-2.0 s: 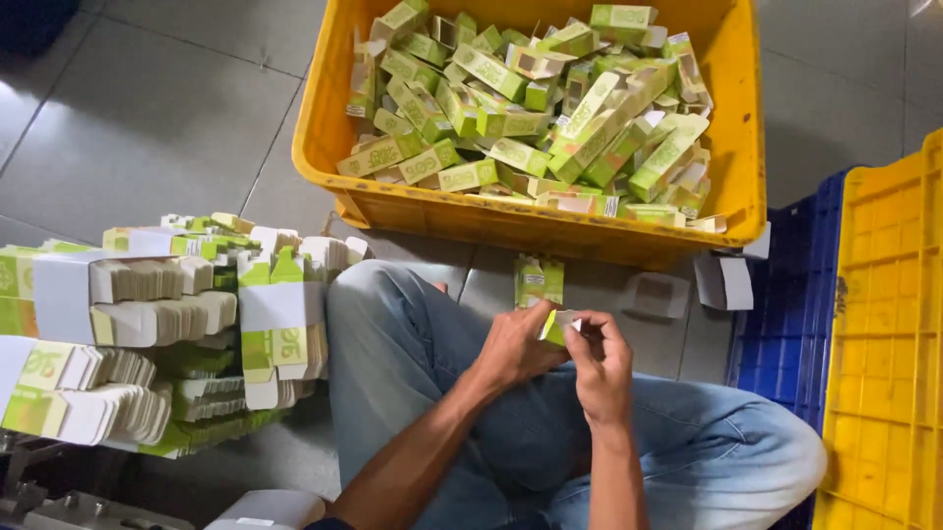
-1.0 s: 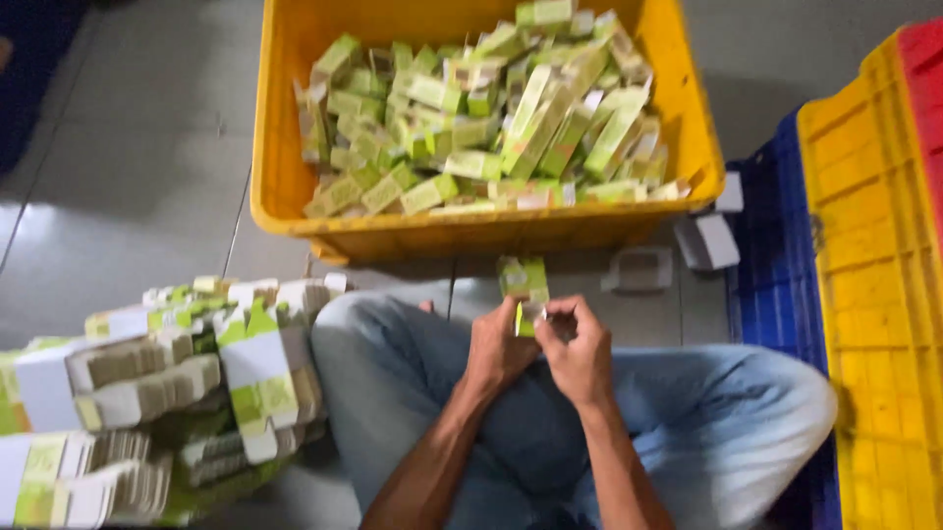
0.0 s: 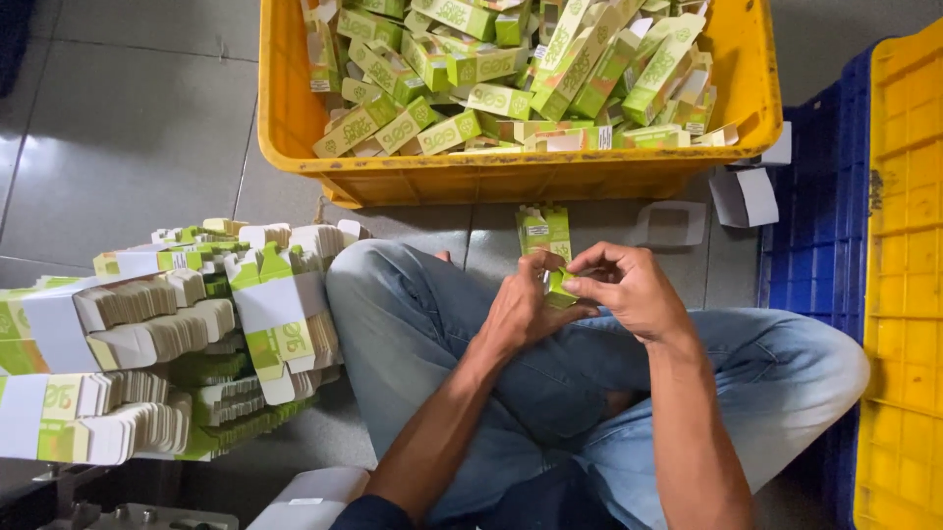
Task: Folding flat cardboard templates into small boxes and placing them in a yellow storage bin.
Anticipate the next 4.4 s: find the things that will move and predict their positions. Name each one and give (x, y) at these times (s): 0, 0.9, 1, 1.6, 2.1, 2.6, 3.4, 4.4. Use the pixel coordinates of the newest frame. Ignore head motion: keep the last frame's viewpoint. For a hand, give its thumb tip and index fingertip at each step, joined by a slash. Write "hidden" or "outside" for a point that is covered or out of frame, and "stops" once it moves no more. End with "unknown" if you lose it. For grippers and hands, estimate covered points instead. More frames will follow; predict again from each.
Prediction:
green and cream carton: (558, 286) (572, 257) (639, 189) (531, 72) outside stops
green and cream carton: (544, 236) (544, 236) (544, 236) (546, 256) (530, 251) (563, 271) (560, 281) (562, 288)
left hand: (586, 310)/(547, 265) (582, 321)/(513, 227) (544, 279)/(473, 213) (553, 263)/(523, 238) (571, 273)/(509, 223) (559, 293)/(556, 250) (576, 297)/(553, 263) (572, 309)/(559, 257)
right hand: (568, 289)/(574, 272) (594, 276)/(621, 267) (666, 243)/(704, 221) (551, 285)/(573, 277) (544, 294)/(552, 285) (566, 266)/(569, 248) (572, 272)/(573, 256) (573, 271)/(568, 274)

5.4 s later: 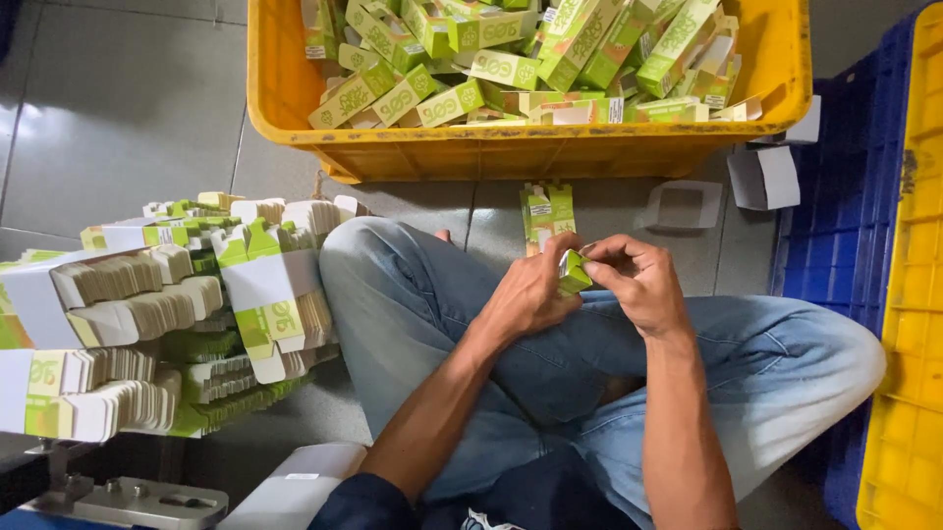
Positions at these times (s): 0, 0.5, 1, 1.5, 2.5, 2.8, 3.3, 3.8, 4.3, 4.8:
green and cream carton: (573, 271) (567, 270) (563, 260) (657, 215) (512, 31) stops
green and cream carton: (548, 215) (548, 215) (548, 215) (548, 215) (560, 237) (557, 237) (562, 241) (572, 248) stops
left hand: (573, 297)/(574, 240) (572, 294)/(569, 236) (567, 288)/(561, 229) (589, 272)/(534, 197) (574, 266)/(559, 220) (582, 256)/(521, 204) (575, 271)/(552, 229) (578, 268)/(562, 227) (571, 271)/(564, 230) (579, 274)/(559, 239)
right hand: (583, 268)/(588, 259) (584, 272)/(578, 265) (563, 281)/(569, 244) (689, 243)/(728, 248) (577, 262)/(586, 251) (578, 259)/(578, 258) (570, 279)/(569, 254) (579, 255)/(580, 234) (581, 247)/(576, 235) (581, 242)/(590, 245)

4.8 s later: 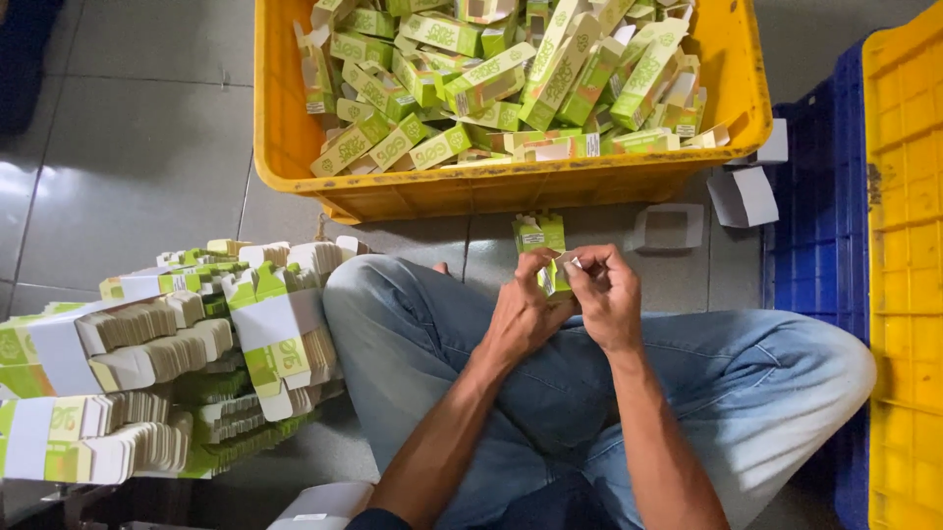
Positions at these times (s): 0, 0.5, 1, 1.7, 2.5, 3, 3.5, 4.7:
green and cream carton: (554, 277) (552, 286) (561, 293) (563, 297) (563, 300) (549, 290) (547, 282) (549, 276)
left hand: (569, 297)/(546, 266) (575, 301)/(549, 270) (580, 307)/(559, 274) (582, 312)/(563, 265) (581, 317)/(565, 269) (570, 304)/(548, 260) (568, 298)/(540, 253) (558, 295)/(553, 252)
right hand: (568, 267)/(577, 269) (563, 270)/(567, 281) (577, 278)/(573, 276) (569, 287)/(572, 278) (570, 287)/(571, 287) (553, 286)/(547, 270) (542, 293)/(556, 248) (546, 288)/(542, 268)

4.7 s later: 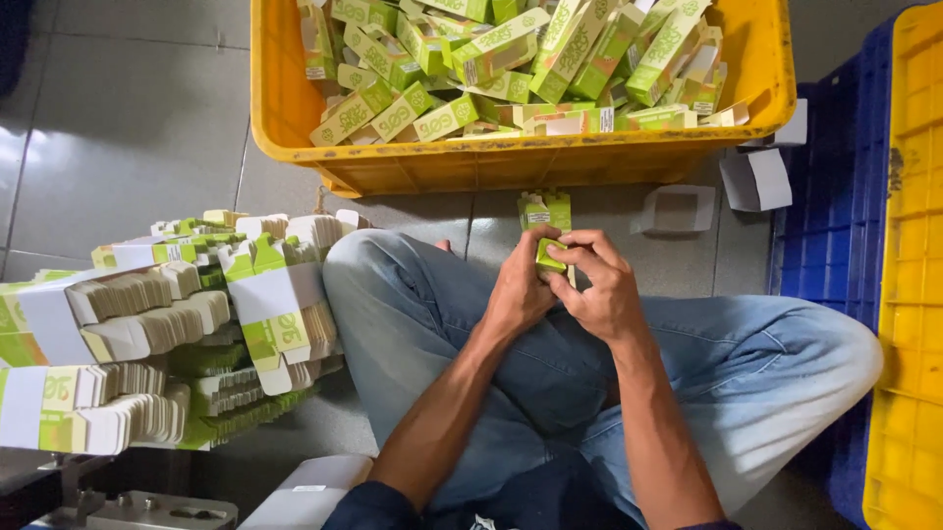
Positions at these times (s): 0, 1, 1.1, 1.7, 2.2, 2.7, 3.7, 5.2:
green and cream carton: (553, 258) (595, 117) (519, 44) (495, 83) stops
green and cream carton: (545, 215) (545, 215) (545, 215) (548, 239) (548, 234) (511, 241) (558, 252) (557, 266)
left hand: (561, 278)/(558, 233) (564, 256)/(514, 204) (566, 258)/(520, 207) (561, 260)/(534, 219) (565, 258)/(516, 213) (546, 258)/(528, 240) (556, 272)/(554, 245) (566, 292)/(563, 248)
right hand: (549, 270)/(546, 249) (619, 210)/(652, 165) (571, 208)/(602, 150) (563, 269)/(576, 256) (573, 254)/(584, 254) (539, 292)/(549, 265) (561, 253)/(578, 249) (572, 258)/(573, 259)

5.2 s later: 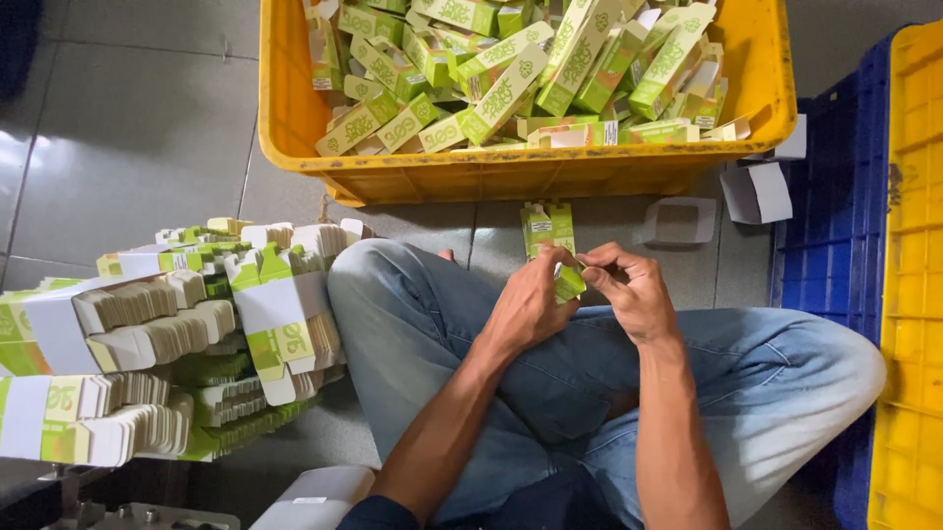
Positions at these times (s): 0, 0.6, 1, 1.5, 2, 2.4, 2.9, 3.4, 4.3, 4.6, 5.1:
green and cream carton: (567, 280) (568, 280) (568, 280) (567, 279) (556, 272) (558, 266) (553, 267) (569, 243) (551, 253) stops
left hand: (572, 302)/(569, 258) (573, 301)/(567, 254) (573, 303)/(566, 255) (573, 302)/(566, 256) (560, 287)/(551, 248) (563, 288)/(549, 243) (556, 285)/(543, 241) (569, 273)/(556, 237) (562, 275)/(559, 258) (555, 270)/(552, 247) (549, 271)/(552, 258)
right hand: (578, 268)/(579, 269) (576, 267)/(581, 269) (578, 267)/(581, 270) (578, 271)/(581, 271) (559, 278)/(558, 269) (552, 281)/(578, 231) (550, 281)/(570, 236) (572, 263)/(616, 239) (564, 273)/(572, 256) (559, 270)/(562, 250) (561, 272)/(568, 249)

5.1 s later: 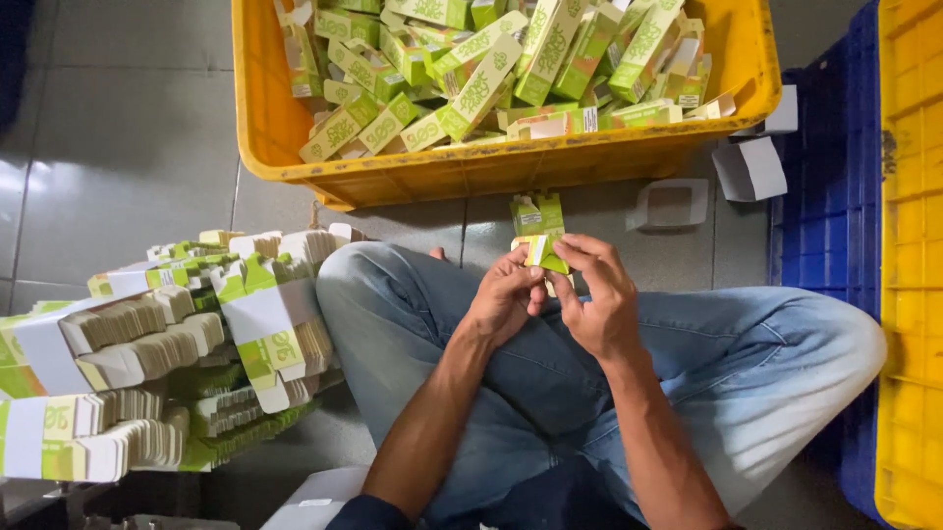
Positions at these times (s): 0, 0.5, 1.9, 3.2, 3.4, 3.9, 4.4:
green and cream carton: (542, 253) (545, 266) (545, 261) (549, 263) (549, 260) (550, 256) (571, 229)
left hand: (539, 269)/(542, 256) (540, 292)/(548, 281) (543, 281)/(551, 270) (547, 267)/(551, 273) (552, 266)/(556, 269) (550, 264)/(556, 263) (545, 270)/(516, 238)
right hand: (548, 270)/(553, 247) (542, 286)/(553, 259) (555, 280)/(561, 267) (556, 279)/(574, 248) (556, 275)/(574, 248) (556, 271)/(586, 252) (578, 264)/(609, 279)

